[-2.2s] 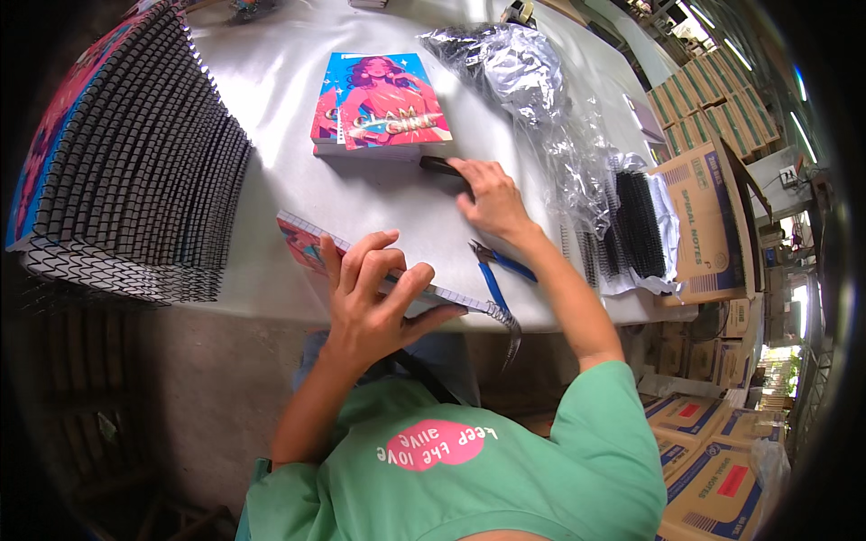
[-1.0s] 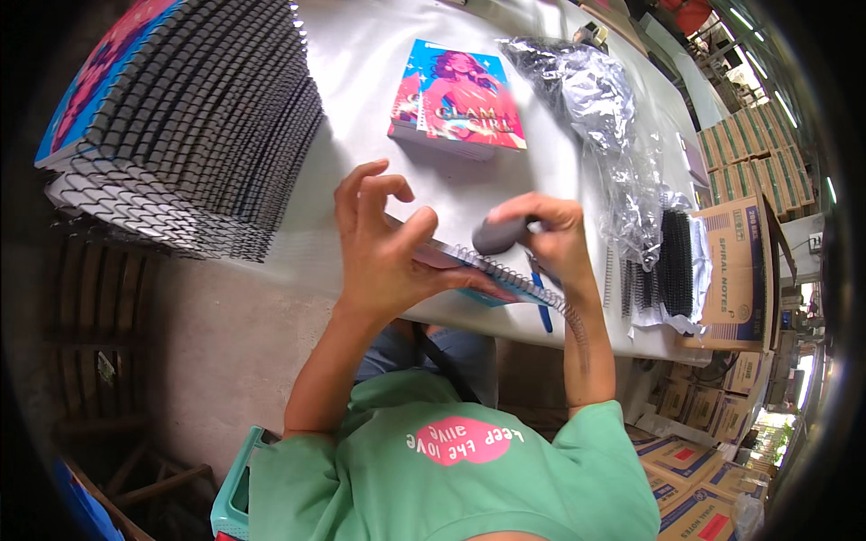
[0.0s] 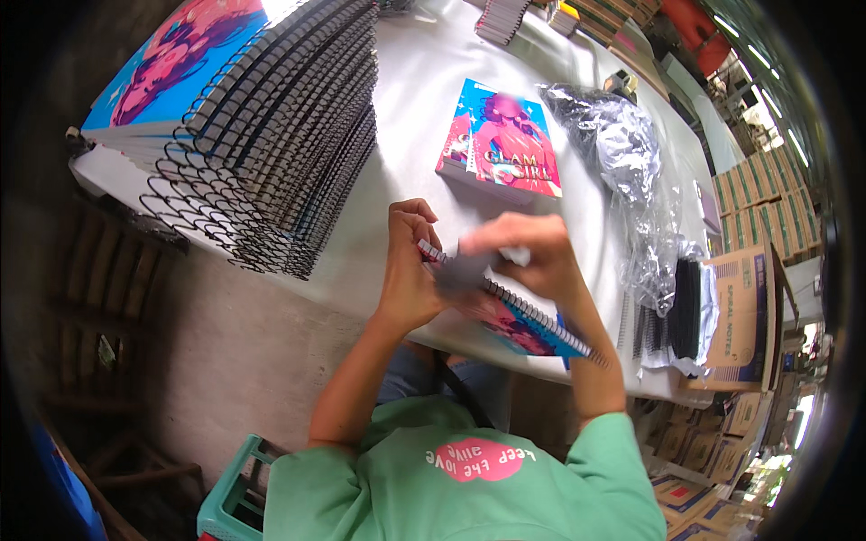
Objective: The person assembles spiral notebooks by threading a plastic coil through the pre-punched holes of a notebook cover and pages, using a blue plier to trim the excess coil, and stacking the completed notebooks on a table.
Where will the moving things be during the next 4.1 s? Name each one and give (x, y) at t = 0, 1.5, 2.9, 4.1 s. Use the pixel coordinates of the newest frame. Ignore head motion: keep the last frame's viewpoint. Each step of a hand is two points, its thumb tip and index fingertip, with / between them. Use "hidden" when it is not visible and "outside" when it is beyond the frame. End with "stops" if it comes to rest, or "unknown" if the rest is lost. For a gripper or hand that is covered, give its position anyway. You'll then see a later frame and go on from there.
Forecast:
black rubber coil-spinning pad: (463, 272) (555, 241) stops
blue-handled pliers: (566, 331) (496, 344) hidden (572, 334)
Glam Girl notebook: (501, 304) (523, 242) (201, 35) (216, 20)
Glam Girl notebook: (509, 138) (509, 138) (509, 138) (447, 265)
black spiral coil: (514, 302) (526, 233) (148, 46) hidden
left hand: (489, 302)/(423, 233) (459, 273)/(476, 249) (76, 135)/(111, 86) (503, 275)/(517, 263)
right hand: (497, 258)/(478, 245) (499, 361)/(482, 318) outside (624, 296)/(633, 296)

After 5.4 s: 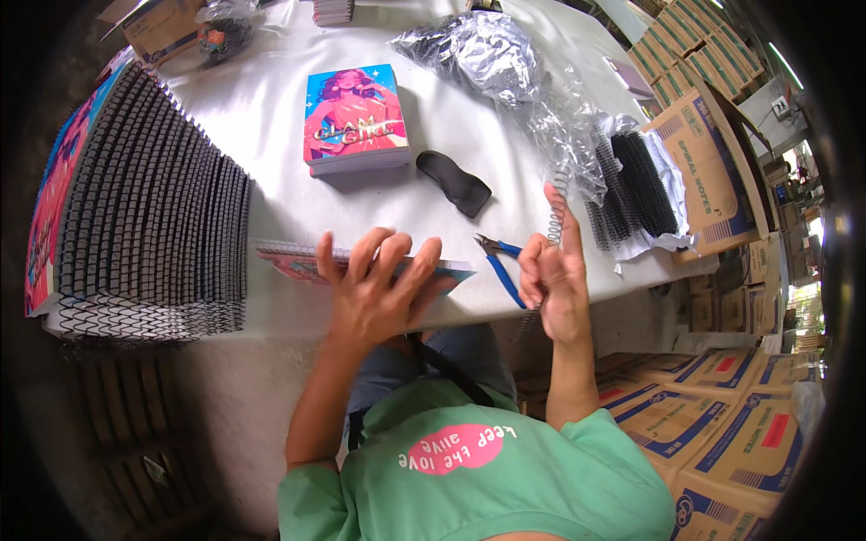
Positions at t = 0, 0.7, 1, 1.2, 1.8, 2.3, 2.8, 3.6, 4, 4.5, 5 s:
black rubber coil-spinning pad: (455, 183) (455, 183) (455, 183) (455, 183) (455, 183) (499, 260) (523, 250) (490, 216) (410, 211) (349, 273) (464, 150)
Glam Girl notebook: (365, 268) (356, 264) (356, 262) (356, 263) (359, 260) (363, 262) (357, 266) (398, 273) (405, 267) (413, 264) (406, 259)
black spiral coil: (553, 237) (482, 246) (501, 241) (493, 258) (493, 266) (470, 265) (492, 286) (469, 270) (452, 265) (409, 262) (404, 240)
left hand: (440, 278)/(431, 244) (463, 265)/(428, 243) (462, 265)/(431, 245) (461, 269)/(433, 245) (435, 276)/(398, 251) (440, 280)/(396, 262) (439, 282)/(395, 248) (415, 282)/(345, 254) (404, 278)/(333, 242) (382, 266)/(297, 218) (324, 232)/(317, 244)
right hand: (536, 258)/(547, 195) (490, 247)/(478, 234) (491, 248)/(478, 233) (492, 264)/(476, 252) (475, 210)/(454, 186) (489, 256)/(476, 248) (467, 226)/(447, 224) (440, 226)/(415, 211) (413, 215)/(389, 199) (368, 232)/(332, 239) (490, 162)/(477, 138)

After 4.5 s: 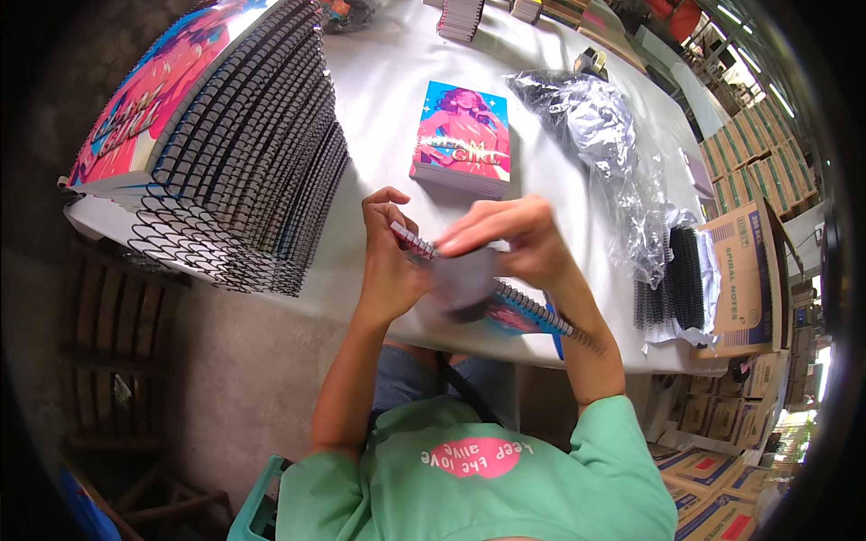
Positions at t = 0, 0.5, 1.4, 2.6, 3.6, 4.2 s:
black rubber coil-spinning pad: (463, 281) (555, 203) (569, 226) stops
blue-handled pliers: (556, 333) (556, 333) (497, 305) (575, 309) (557, 305) (557, 305)
Glam Girl notebook: (487, 291) (483, 284) (493, 233) (531, 282) (168, 76) (192, 62)
black spiral coil: (501, 288) (494, 267) (498, 216) (530, 230) (107, 117) hidden
left hand: (468, 284)/(400, 213) (424, 235)/(410, 244) (446, 266)/(448, 235) (396, 261)/(339, 194) (42, 134)/(90, 96) (61, 141)/(106, 111)
right hand: (475, 250)/(449, 245) (572, 221)/(568, 196) (482, 332)/(488, 283) (545, 304)/(587, 266) outside outside

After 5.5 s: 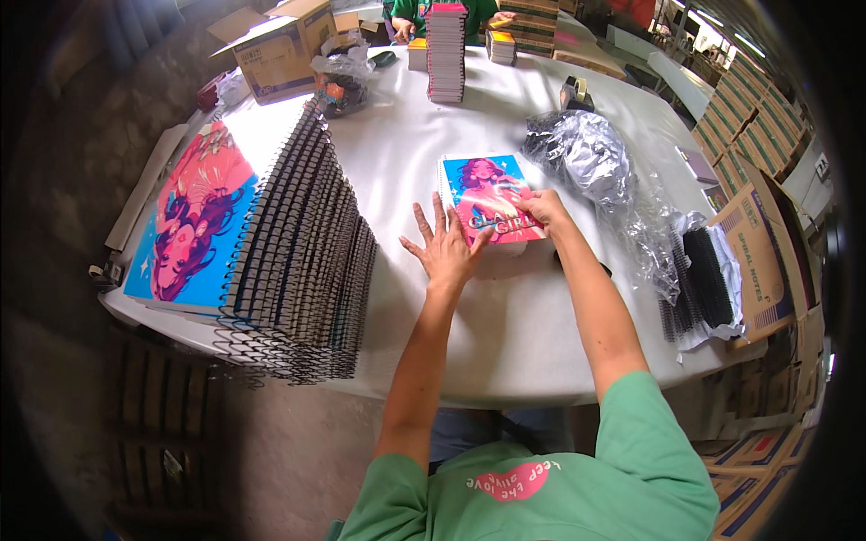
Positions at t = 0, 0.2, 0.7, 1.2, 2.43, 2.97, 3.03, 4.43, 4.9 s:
Glam Girl notebook: (490, 197) (498, 196) (510, 175) (536, 165) (529, 332) (529, 333) (528, 331) stops
black spiral coil: hidden hidden hidden hidden hidden (677, 245) (674, 244) (619, 337) (621, 345)
left hand: (493, 233)/(443, 203) (504, 247)/(454, 207) (460, 193)/(459, 185) (459, 184)/(397, 174) (536, 338)/(554, 314) (576, 346)/(559, 322) (579, 344)/(560, 323) (582, 344)/(575, 311) (574, 342)/(561, 302)
right hand: (512, 202)/(513, 201) (525, 197)/(532, 193) (540, 184)/(542, 175) (565, 181)/(573, 168) (612, 336)/(612, 319) (681, 256)/(681, 248) (676, 255)/(679, 245) (609, 340)/(603, 325) (606, 355)/(604, 318)

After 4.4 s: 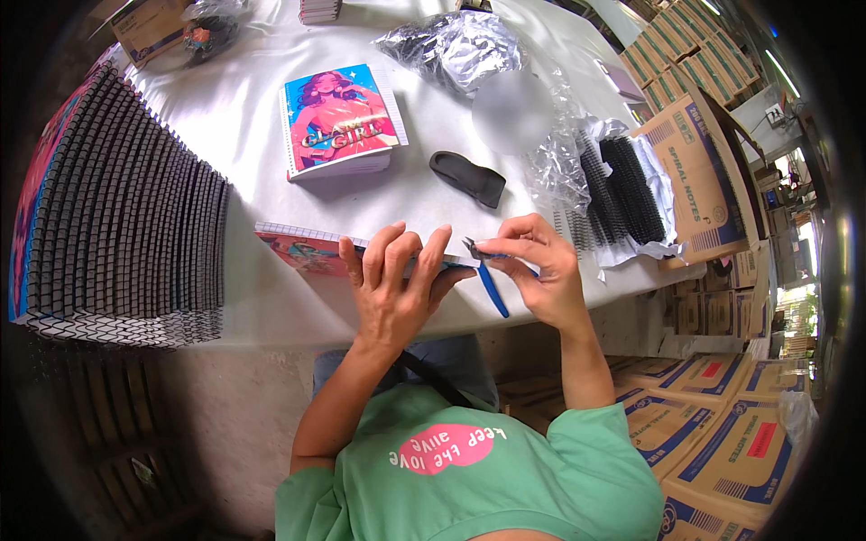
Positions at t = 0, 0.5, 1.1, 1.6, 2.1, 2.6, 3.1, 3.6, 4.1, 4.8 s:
black rubber coil-spinning pad: (468, 179) (468, 179) (467, 193) (498, 227) (475, 263) (395, 197) (421, 206) (413, 197) (342, 200) (392, 195)
blue-handled pliers: (490, 273) (490, 273) (490, 273) (490, 273) (490, 273) (490, 273) (490, 273) (490, 273) (490, 273) (444, 292)
Glam Girl notebook: (359, 257) (364, 254) (367, 258) (361, 259) (382, 260) (396, 259) (401, 258) (397, 251) (408, 247) (373, 215)
black spiral coil: (507, 257) (508, 268) (507, 304) (504, 295) (456, 271) (446, 250) (416, 247) (420, 248) (404, 231) (360, 207)
left hand: (462, 268)/(443, 228) (450, 267)/(419, 218) (444, 287)/(405, 263) (447, 286)/(405, 253) (402, 270)/(339, 240) (392, 268)/(325, 241) (373, 253)/(294, 218) (369, 249)/(294, 218) (362, 229)/(300, 200) (324, 257)/(296, 243)
right hand: (497, 262)/(482, 244) (490, 281)/(480, 234) (492, 198)/(477, 174) (474, 236)/(461, 229) (454, 237)/(439, 225) (406, 219)/(390, 212) (376, 211)/(360, 198) (377, 212)/(354, 200) (374, 191)/(351, 180) (438, 308)/(442, 261)

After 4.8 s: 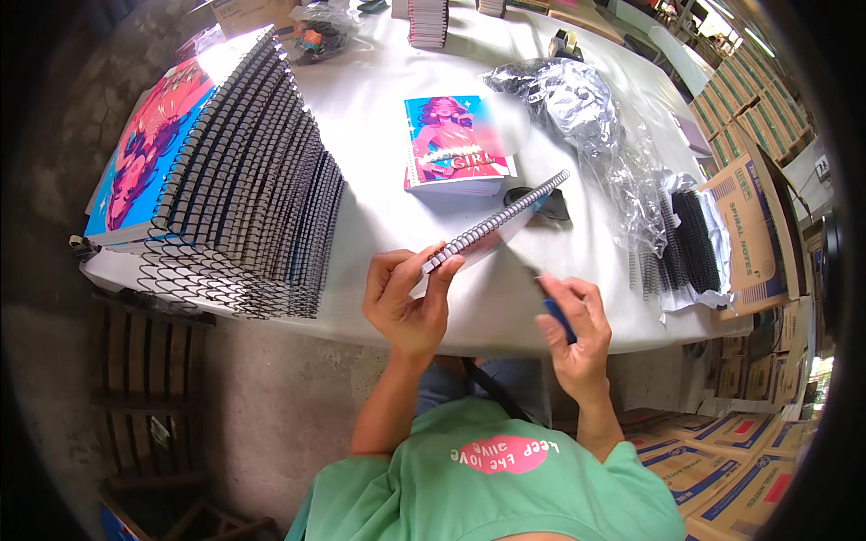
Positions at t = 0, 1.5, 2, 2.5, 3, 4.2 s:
Glam Girl notebook: (490, 233) (131, 99) (175, 138) (152, 137) stops
Glam Girl notebook: (455, 138) (455, 138) (455, 138) (448, 139) (466, 138) (506, 152)
black spiral coil: (495, 222) hidden (109, 157) hidden hidden hidden
right hand: (539, 319)/(548, 279) outside (254, 14)/(274, 3) (474, 136)/(484, 149) (489, 145)/(490, 147) (547, 229)/(575, 189)

